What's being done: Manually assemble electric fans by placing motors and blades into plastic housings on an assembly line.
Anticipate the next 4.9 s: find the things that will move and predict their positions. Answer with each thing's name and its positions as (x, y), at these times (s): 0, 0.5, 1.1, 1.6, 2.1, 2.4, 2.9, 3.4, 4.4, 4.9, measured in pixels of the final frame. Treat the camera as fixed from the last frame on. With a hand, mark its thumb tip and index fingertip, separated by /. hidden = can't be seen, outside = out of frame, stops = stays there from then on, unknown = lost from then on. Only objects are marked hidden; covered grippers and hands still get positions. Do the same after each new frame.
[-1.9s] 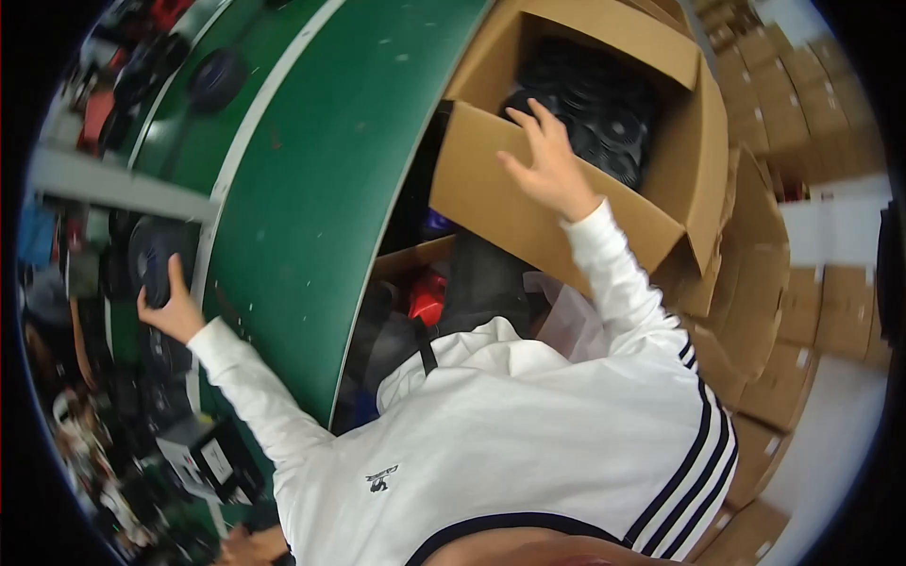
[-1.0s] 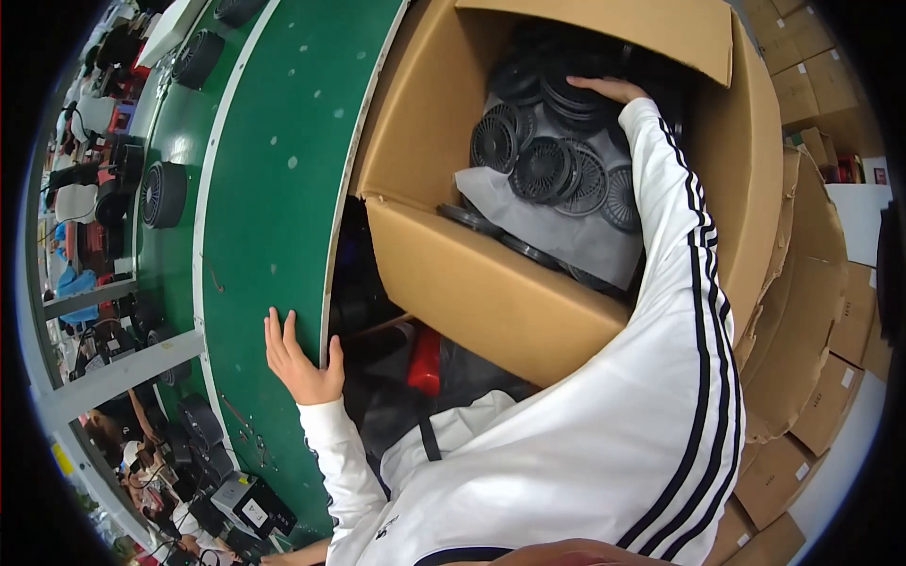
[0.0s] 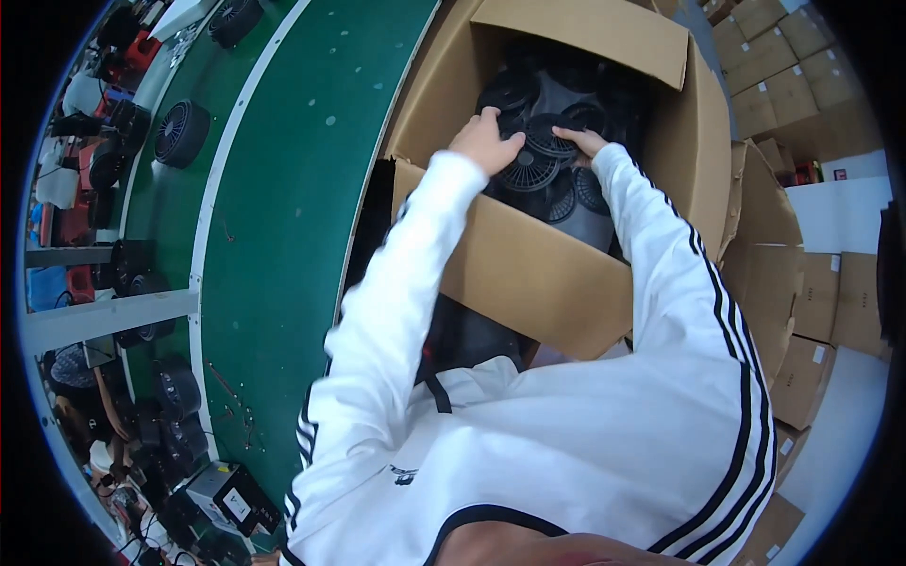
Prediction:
stack of black fan grilles: (538, 144) (425, 79) (266, 174) (298, 164) (274, 166) (289, 165) stops
stack of black fan grilles: hidden hidden hidden (506, 188) (552, 163) (479, 42) (402, 43) (415, 40) (377, 63) (349, 82)
black round fan housing: hidden hidden hidden hidden hidden hidden hidden hidden (145, 226) (341, 25)
black round fan housings with wires: hidden hidden hidden hidden (163, 352) (163, 352) (163, 352) (163, 352) (179, 370) (161, 326)
left hand: (518, 137)/(494, 116) (399, 92)/(354, 79) (213, 181)/(202, 182) (372, 190)/(336, 155) (344, 150)/(302, 125) (339, 153)/(319, 125) (358, 154)/(353, 137) (371, 158)/(361, 141) (181, 341)/(184, 352) (161, 344)/(164, 351)
right hand: (553, 132)/(558, 138) (454, 53)/(444, 41) (504, 82)/(515, 80) (500, 180)/(531, 153) (548, 165)/(547, 149) (478, 21)/(467, 23) outside (421, 12)/outside (137, 204)/(142, 188) outside

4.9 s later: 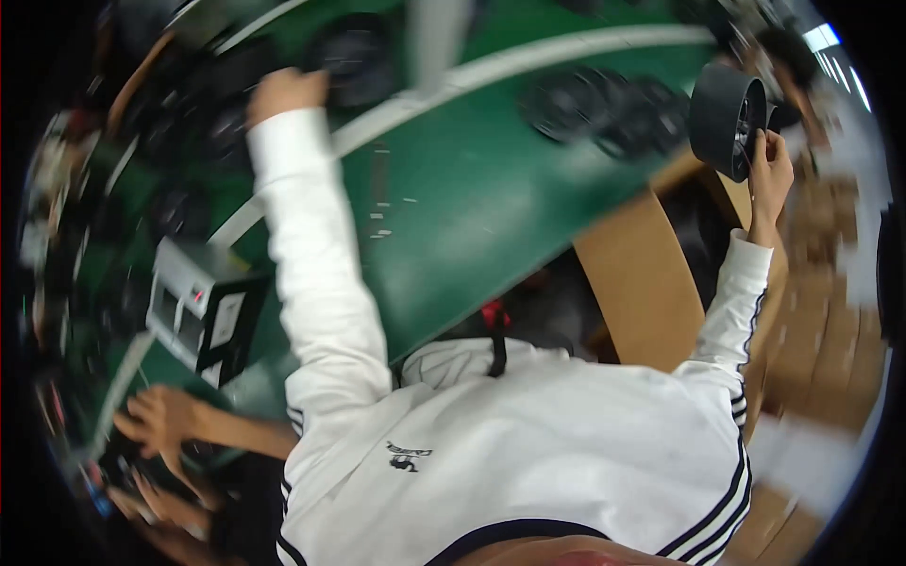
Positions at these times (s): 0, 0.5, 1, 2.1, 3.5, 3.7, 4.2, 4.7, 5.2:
black round fan housing: (728, 120) (689, 468) (709, 464) hidden hidden hidden hidden hidden hidden
black round fan housings with wires: (347, 64) (691, 249) (730, 408) hidden hidden hidden hidden hidden hidden
stack of black fan grilles: hidden hidden hidden (664, 208) (644, 46) (619, 56) hidden hidden hidden
black round fan grilles: hidden hidden hidden hidden hidden hidden (656, 224) (637, 220) (705, 179)
left hand: (317, 77)/(297, 88) (659, 230)/(635, 239) (716, 446)/(720, 439) (629, 220)/(638, 228) (549, 185)/(524, 133) (554, 187)/(524, 140) (525, 170)/(503, 132) (527, 186)/(519, 153) (541, 204)/(533, 160)
right hand: (759, 131)/(760, 131) (702, 453)/(698, 457) (681, 472)/(681, 467) (655, 204)/(679, 212) (680, 41)/(669, 41) (641, 43)/(643, 56) (706, 173)/(709, 175) (635, 221)/(650, 222) (715, 169)/(710, 154)

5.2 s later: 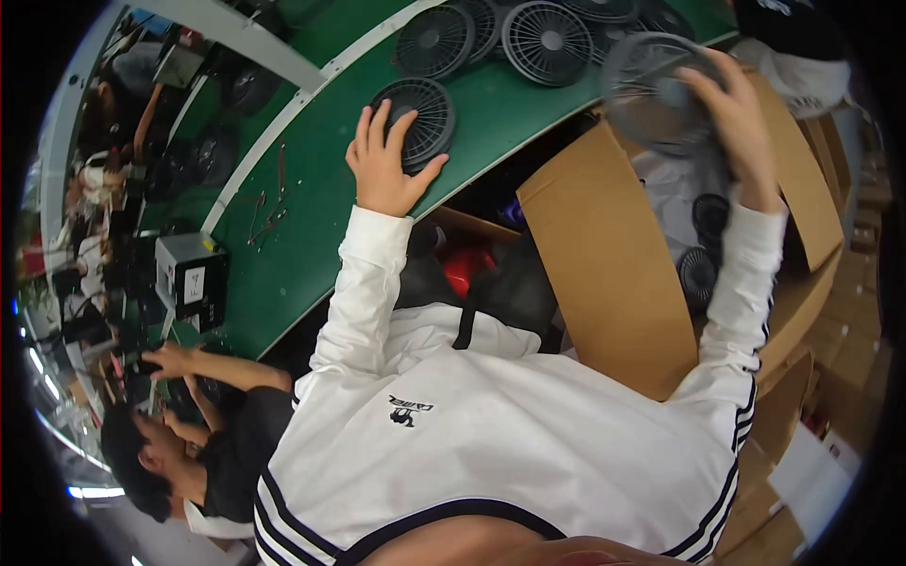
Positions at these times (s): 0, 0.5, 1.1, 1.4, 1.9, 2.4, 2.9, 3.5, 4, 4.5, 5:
black round fan grilles: (662, 92) (499, 100) stops
stack of black fan grilles: (720, 225) (720, 225) (720, 225) (717, 221) (709, 221) (699, 215) (732, 220) (448, 39) (413, 77) (371, 84) (371, 84)
black round fan grille: hidden hidden hidden hidden hidden hidden hidden hidden hidden (371, 158) (321, 220)
left hand: (444, 157)/(416, 115) (495, 164)/(483, 116) (489, 149)/(483, 101) (489, 146)/(485, 99) (494, 147)/(488, 101) (499, 142)/(490, 98) (509, 153)/(502, 111) (356, 86)/(352, 67) (370, 60)/(382, 48) (359, 73)/(370, 60) (246, 87)/(235, 83)
right hand: (685, 78)/(685, 62) (557, 130)/(578, 103) (737, 257)/(754, 273) (701, 217)/(728, 206) (715, 219)/(750, 241) (697, 206)/(732, 204) (737, 209)/(756, 199) (477, 14)/(471, 15) (430, 71)/(452, 67) (418, 150)/(419, 136) (317, 100)/(311, 86)

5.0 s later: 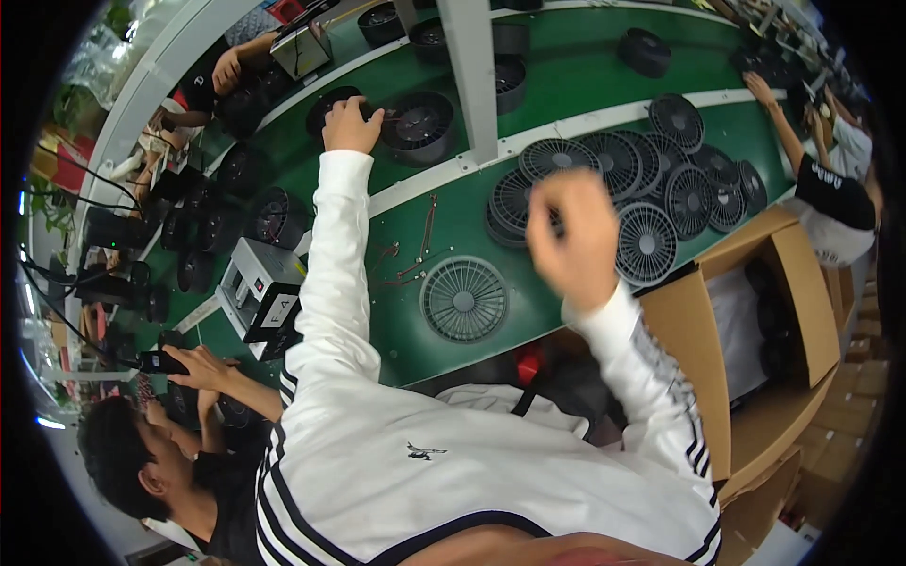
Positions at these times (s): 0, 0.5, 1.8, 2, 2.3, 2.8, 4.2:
black round fan housing: hidden (525, 28) (779, 258) (772, 499) (696, 533) hidden hidden
black round fan housings with wires: (418, 126) (404, 126) (325, 96) (472, 113) (707, 464) (688, 546) hidden
left hand: (386, 117)/(372, 106) (398, 122)/(384, 116) (282, 101)/(279, 94) (412, 90)/(385, 71) (744, 411)/(759, 398) (712, 544)/(718, 535) (803, 366)/(816, 377)
right hand: (535, 198)/(541, 184) (520, 31)/(523, 18) (827, 275)/(835, 282) (760, 532)/(759, 536) (682, 560)/(680, 559) (662, 535)/(653, 535) (680, 542)/(673, 540)

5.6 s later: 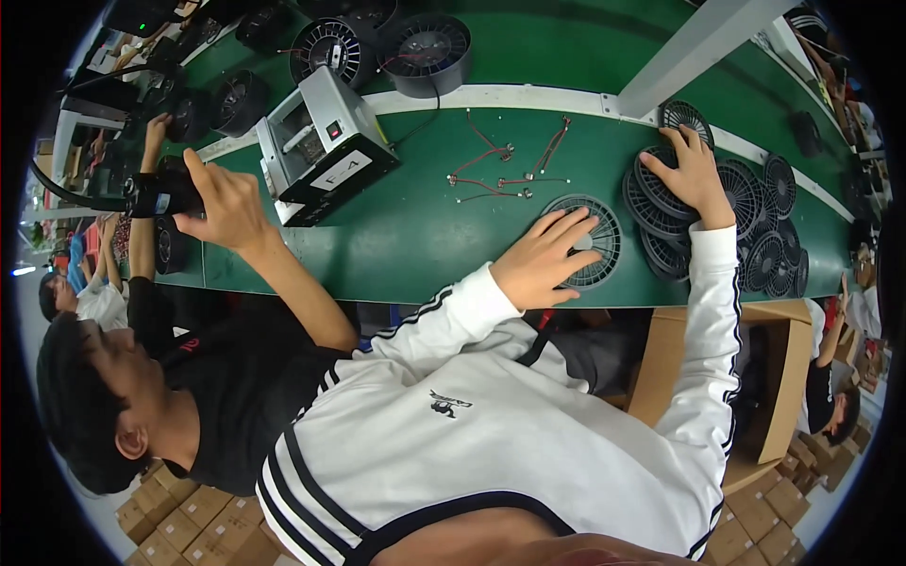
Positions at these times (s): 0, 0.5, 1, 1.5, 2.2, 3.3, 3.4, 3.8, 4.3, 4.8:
black round fan grille: (579, 241) (580, 260) (604, 285) (609, 279) (557, 261) (554, 50) (551, 41) hidden hidden hidden
fan housing with purple blades: (426, 54) (470, 130) (522, 238) (529, 256) (536, 253) (553, 60) (549, 49) hidden hidden hidden
black round fan grille: hidden hidden hidden hidden hidden (619, 170) (583, 181) (564, 256) (584, 264) (527, 252)
fan housing with purple blades: hidden hidden hidden hidden hidden (405, 38) (405, 38) (440, 121) (484, 239) (500, 249)
left hand: (575, 297)/(596, 260) (455, 78)/(444, 61) (438, 220)/(456, 202) (484, 276)/(485, 223) (529, 304)/(510, 203) (569, 96)/(521, 42) (545, 59)/(507, 13) (475, 60)/(441, 31) (416, 250)/(432, 211) (509, 310)/(455, 201)
right hand: (645, 157)/(665, 128) (547, 300)/(575, 249) (564, 307)/(596, 256) (575, 305)/(612, 243) (518, 294)/(576, 218) (612, 194)/(624, 150) (587, 211)/(591, 166) (535, 288)/(571, 228) (560, 303)/(585, 234) (503, 298)/(529, 212)

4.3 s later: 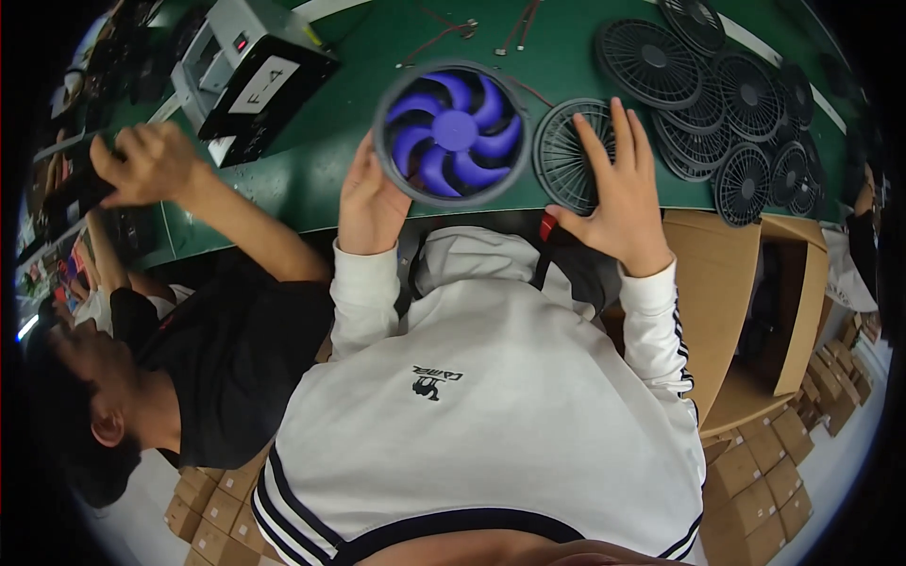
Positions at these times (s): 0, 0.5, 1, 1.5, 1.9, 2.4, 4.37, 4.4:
black round fan grille: (583, 156) (506, 142) (489, 137) (492, 122) (515, 114) outside hidden hidden
fan housing with purple blades: (453, 134) (471, 141) (470, 145) (478, 128) (510, 123) outside hidden hidden
black round fan grille: (648, 62) (648, 62) (648, 62) (648, 62) (648, 62) (546, 113) (457, 106) (457, 109)
left hand: (371, 160)/(387, 113) (495, 217)/(409, 93) (496, 207)/(431, 97) (498, 199)/(438, 96) (510, 176)/(462, 83) outside (496, 174)/(405, 93) (496, 174)/(405, 93)
right hand: (558, 205)/(580, 120) (483, 202)/(502, 91) (461, 200)/(466, 103) (448, 166)/(476, 91) (518, 120)/(569, 55) (562, 166)/(556, 123) (444, 161)/(447, 68) (446, 158)/(448, 66)

